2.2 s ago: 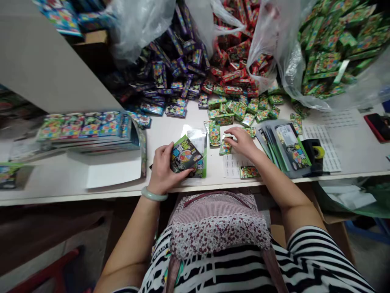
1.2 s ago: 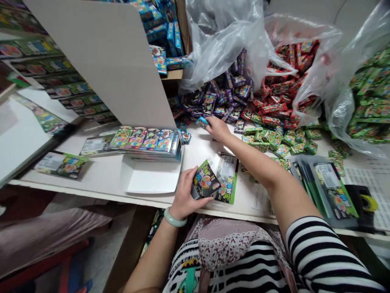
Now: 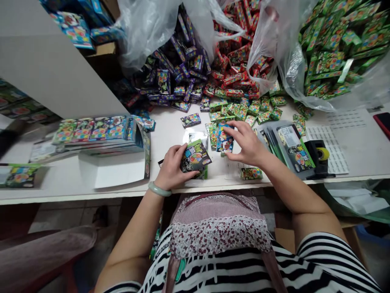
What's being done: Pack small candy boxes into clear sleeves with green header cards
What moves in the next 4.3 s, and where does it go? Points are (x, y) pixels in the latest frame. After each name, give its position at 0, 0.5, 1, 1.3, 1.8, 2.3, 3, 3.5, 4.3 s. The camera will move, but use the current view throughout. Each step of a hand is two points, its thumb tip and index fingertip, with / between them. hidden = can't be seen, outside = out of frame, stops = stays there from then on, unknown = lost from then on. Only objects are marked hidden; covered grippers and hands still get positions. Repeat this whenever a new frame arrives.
clear sleeve with green and black card: (195, 156) (197, 158) (200, 181) (193, 189) (187, 191) (180, 200) (201, 183) (202, 183) (186, 191)
small blue candy box: (225, 138) (204, 162) hidden hidden hidden hidden hidden hidden hidden
left hand: (197, 171)/(187, 144) (203, 174)/(192, 147) (197, 172)/(186, 153) (184, 167)/(184, 165) (186, 166)/(185, 166) (185, 173)/(187, 173) (187, 165)/(183, 164) (188, 164)/(185, 164) (191, 168)/(189, 167)
right hand: (225, 151)/(220, 129) (212, 168)/(204, 142) (213, 161)/(214, 147) (208, 163)/(209, 162) (200, 166)/(204, 164) (201, 170)/(202, 170) (246, 150)/(243, 149) (236, 161)/(236, 161) (192, 162)/(196, 164)

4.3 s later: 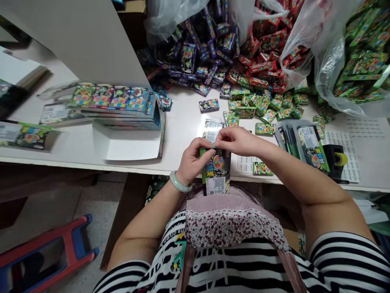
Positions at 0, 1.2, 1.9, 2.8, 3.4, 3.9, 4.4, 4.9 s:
clear sleeve with green and black card: (216, 171) (115, 99) (107, 93) stops
clear sleeve with green card and white label: (213, 130) (213, 130) (211, 146) (204, 132) (214, 142) (221, 163) (218, 174) (215, 178)
left hand: (214, 151)/(210, 150) (123, 113)/(122, 102) (210, 161)/(202, 137) (192, 131)/(193, 123) (210, 140)/(209, 138) (214, 149)/(206, 128) (207, 147)/(205, 151) (215, 149)/(210, 148)
right hand: (213, 145)/(217, 148) (219, 158)/(218, 158) (208, 134)/(208, 122) (224, 119)/(223, 106) (221, 152)/(224, 150) (233, 159)/(236, 141) (231, 150)/(230, 153) (224, 150)/(226, 149)

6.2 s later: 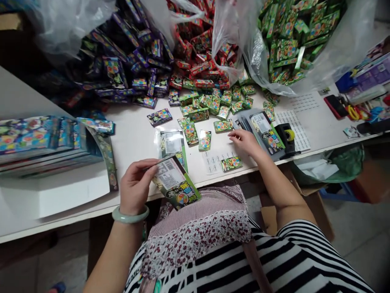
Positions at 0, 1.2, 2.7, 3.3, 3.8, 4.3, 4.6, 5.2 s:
clear sleeve with green card and white label: (177, 182) (148, 198) (154, 168) (166, 161) stops
white sticker sheet: (218, 160) (218, 160) (218, 160) (216, 160) (218, 156) (217, 147) (214, 148) (208, 163)
left hand: (158, 166)/(155, 164) (169, 165)/(167, 164) (133, 156)/(130, 149) (203, 168)/(203, 159) (209, 158)/(208, 154) (206, 145)/(202, 136) (201, 144)/(200, 143) (197, 148)/(189, 149)
right hand: (229, 137)/(226, 137) (181, 158)/(186, 161) (194, 136)/(191, 134) (234, 153)/(233, 146) (232, 149)/(234, 140) (234, 140)/(232, 134) (233, 140)/(230, 137) (225, 143)/(228, 149)

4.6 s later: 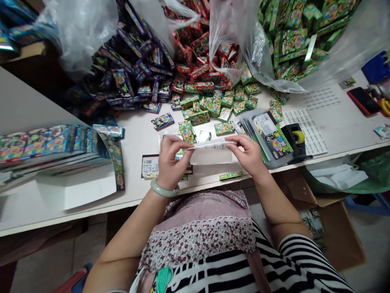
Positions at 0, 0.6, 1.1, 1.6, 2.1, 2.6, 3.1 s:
white sticker sheet: (210, 152) (198, 171) (197, 176) (195, 178) (192, 184) (199, 163) (219, 167)
small green candy box: (231, 175) hidden hidden hidden hidden (228, 177) (229, 163)
left hand: (193, 149)/(192, 148) (188, 154)/(181, 155) (191, 158)/(188, 157) (191, 157)/(189, 158) (188, 157)/(184, 164) (188, 153)/(181, 151) (207, 155)/(210, 150)
right hand: (227, 144)/(225, 141) (216, 149)/(221, 154) (210, 158)/(216, 156) (209, 159)/(213, 159) (208, 159)/(212, 161) (231, 177)/(230, 168) (240, 169)/(238, 163)

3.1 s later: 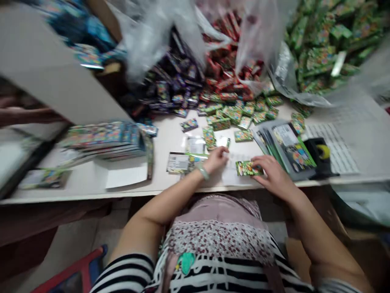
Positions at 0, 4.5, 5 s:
left hand: (226, 160)/(229, 155) (33, 97)/outside unknown
right hand: (257, 176)/(256, 170) outside outside

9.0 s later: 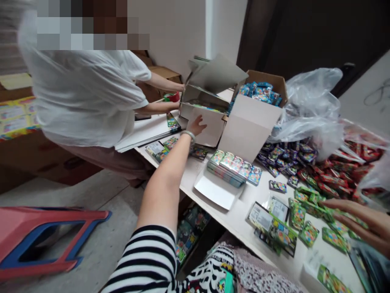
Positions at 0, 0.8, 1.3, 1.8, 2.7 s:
clear sleeve with green and black card: (235, 167) (239, 164) (235, 159) (232, 164) (249, 169)
clear sleeve with green card and white label: (272, 226) (272, 226) (272, 226) (272, 226) (280, 227)
open white display box of filled sleeves: (230, 175) (233, 172) (231, 169) (229, 172) (246, 177)
left hand: (208, 125)/(203, 114) (224, 163)/(221, 156) (214, 151)/(213, 148) (211, 154)/(211, 152) (269, 225)/(273, 208)
right hand: (334, 219)/(321, 206) (256, 171)/(258, 170) (249, 167)/(249, 162) (245, 171)/(246, 161) (316, 249)/(307, 243)

